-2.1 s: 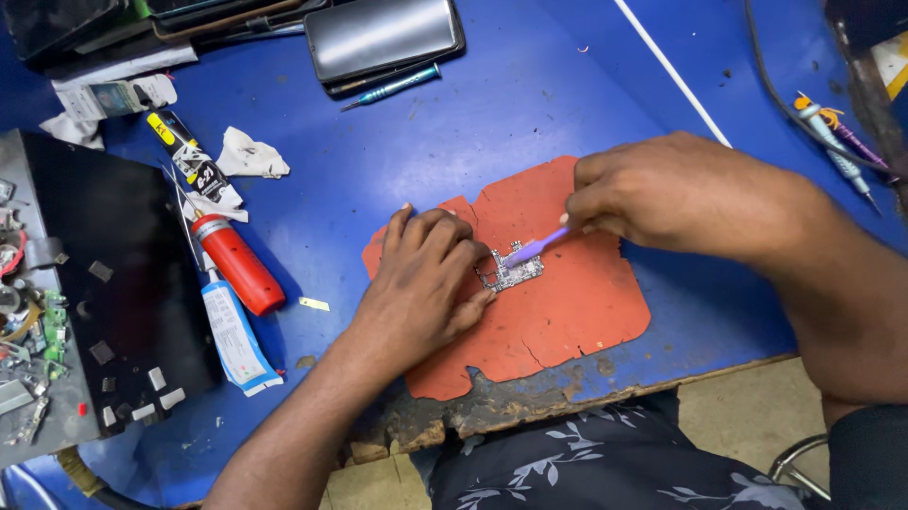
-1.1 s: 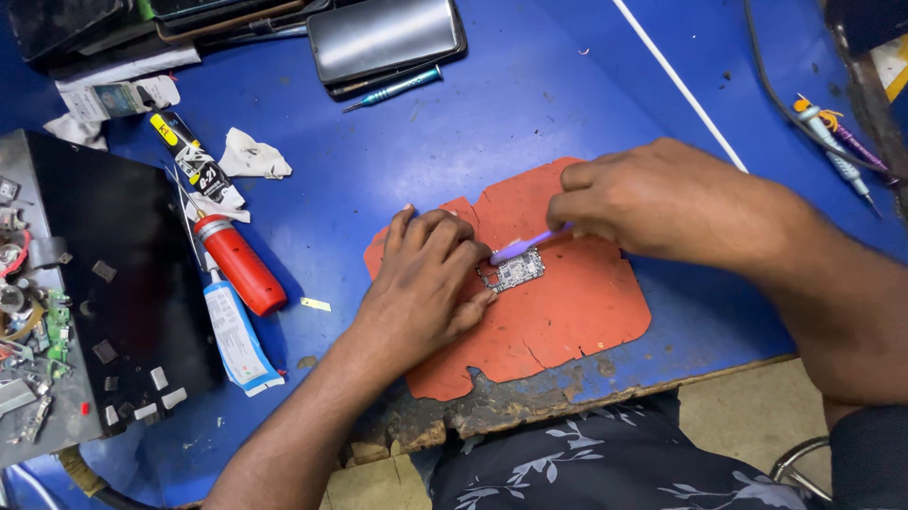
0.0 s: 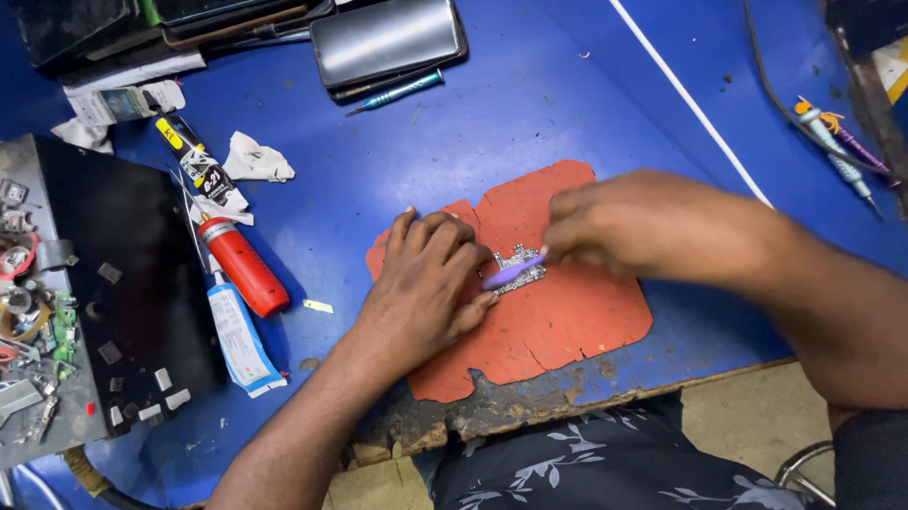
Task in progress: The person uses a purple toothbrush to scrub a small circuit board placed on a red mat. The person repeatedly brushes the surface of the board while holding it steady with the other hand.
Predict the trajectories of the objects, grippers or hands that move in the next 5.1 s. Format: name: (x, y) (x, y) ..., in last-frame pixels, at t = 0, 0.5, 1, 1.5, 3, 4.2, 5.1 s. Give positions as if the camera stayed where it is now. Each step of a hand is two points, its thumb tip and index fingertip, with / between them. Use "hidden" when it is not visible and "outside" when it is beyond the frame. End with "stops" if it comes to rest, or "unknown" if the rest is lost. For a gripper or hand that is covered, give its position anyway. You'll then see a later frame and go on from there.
purple toothbrush: (519, 269) (555, 254) (520, 274) (533, 246) (525, 257) stops
right hand: (608, 258)/(553, 251) (598, 255)/(580, 242) (594, 265)/(557, 257) (589, 248)/(556, 228) (589, 255)/(560, 242) (581, 260)/(564, 247) (581, 258)/(567, 244)

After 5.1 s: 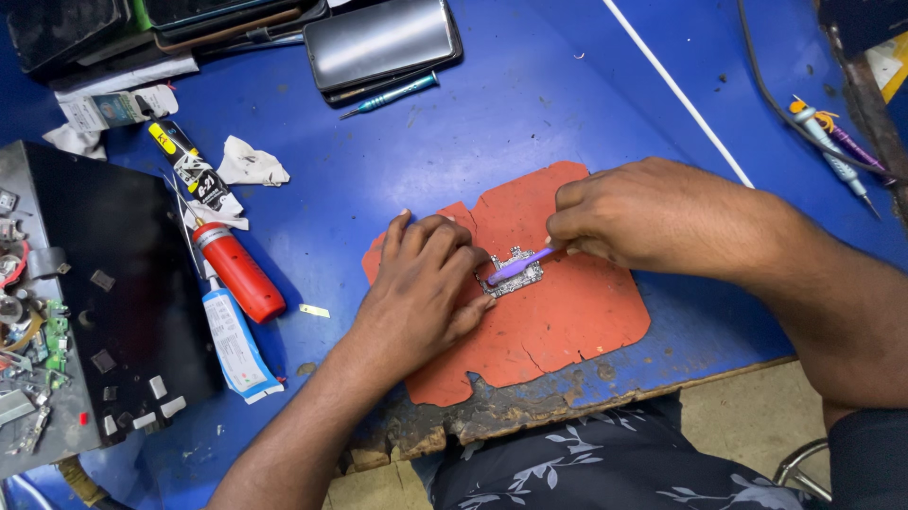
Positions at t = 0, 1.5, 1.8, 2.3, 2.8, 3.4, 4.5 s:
purple toothbrush: (525, 264) (540, 252) (546, 251) (517, 274) (542, 251) (547, 252) (514, 269)
right hand: (577, 259)/(563, 245) (595, 246)/(588, 239) (591, 253)/(575, 240) (582, 257)/(556, 250) (576, 247)/(556, 235) (590, 252)/(575, 239) (593, 256)/(554, 249)

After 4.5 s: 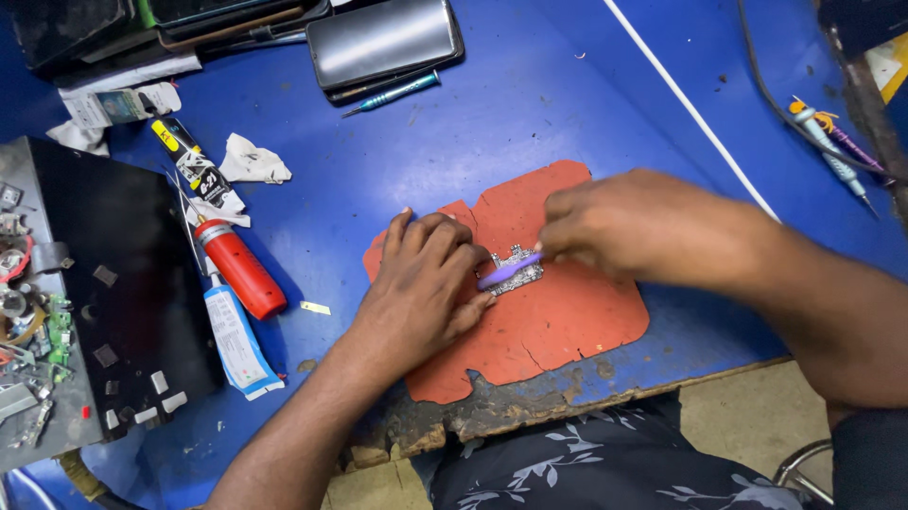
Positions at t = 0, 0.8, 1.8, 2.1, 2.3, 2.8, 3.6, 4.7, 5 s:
purple toothbrush: (515, 268) (535, 264) (542, 254) (543, 256) (512, 275) (542, 251) (514, 271) (546, 254) (542, 254)
right hand: (594, 256)/(555, 249) (588, 260)/(556, 250) (588, 253)/(568, 243) (585, 257)/(560, 243) (581, 261)/(557, 254) (589, 249)/(573, 235) (592, 256)/(561, 248) (594, 250)/(576, 242) (583, 255)/(565, 245)

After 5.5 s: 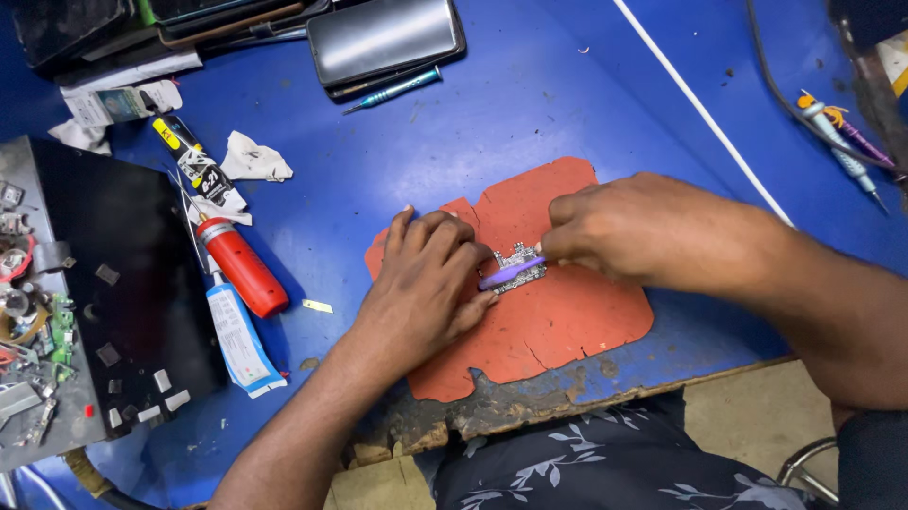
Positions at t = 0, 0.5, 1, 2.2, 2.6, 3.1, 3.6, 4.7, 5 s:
purple toothbrush: (516, 271) (541, 247) (525, 264) (526, 263) (522, 272) (538, 244) (532, 257) (539, 250) (548, 248)
right hand: (587, 255)/(561, 248) (591, 246)/(562, 234) (595, 258)/(559, 246) (605, 253)/(564, 245) (591, 263)/(565, 253) (589, 246)/(565, 233) (587, 255)/(563, 241) (594, 240)/(581, 231) (585, 247)/(567, 233)

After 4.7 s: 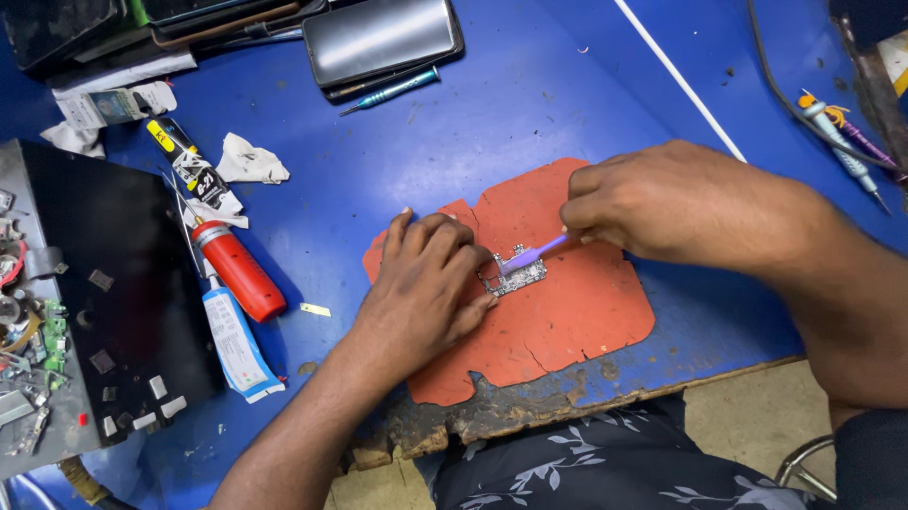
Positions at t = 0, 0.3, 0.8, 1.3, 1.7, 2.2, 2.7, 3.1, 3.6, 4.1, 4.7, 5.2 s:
purple toothbrush: (538, 252) (547, 250) (519, 274) (542, 249) (536, 255) (532, 272) (528, 256) (515, 272) (544, 250) (518, 269) (515, 270) (549, 249)
right hand: (593, 242)/(580, 233) (585, 249)/(566, 235) (589, 258)/(563, 248) (590, 242)/(575, 234) (588, 255)/(566, 240) (591, 266)/(569, 253) (582, 252)/(561, 237) (587, 257)/(562, 250) (588, 250)/(572, 236) (595, 259)/(561, 249) (587, 256)/(564, 248) (589, 243)/(578, 230)

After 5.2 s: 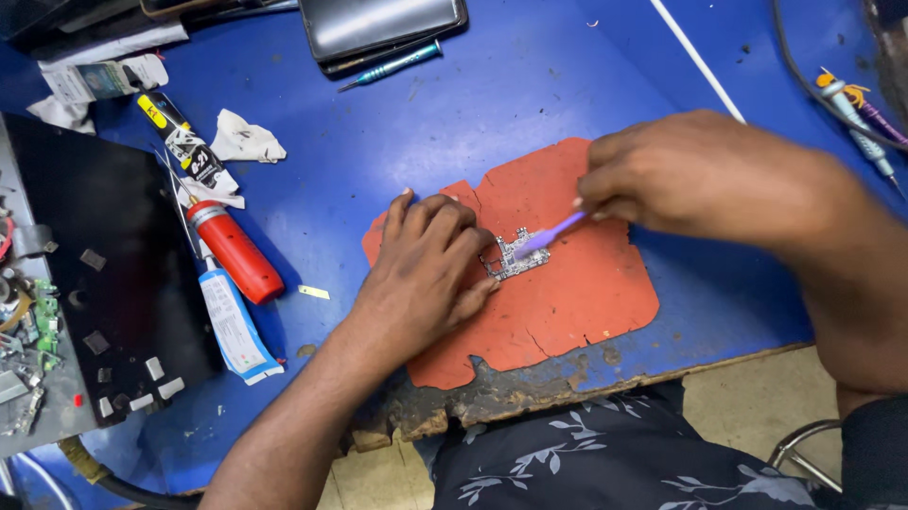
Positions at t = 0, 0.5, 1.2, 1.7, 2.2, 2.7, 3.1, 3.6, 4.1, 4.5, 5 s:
purple toothbrush: (552, 234) (538, 252) (555, 227) (516, 253) (539, 235) (522, 255) (545, 235) (515, 258) (545, 231) (517, 244) (536, 242)
right hand: (593, 228)/(582, 214) (596, 242)/(570, 227) (598, 219)/(578, 206) (599, 238)/(561, 233) (591, 233)/(568, 218) (597, 247)/(557, 239) (596, 237)/(582, 225) (587, 245)/(560, 237) (594, 226)/(575, 214) (596, 244)/(559, 227) (589, 244)/(554, 225)

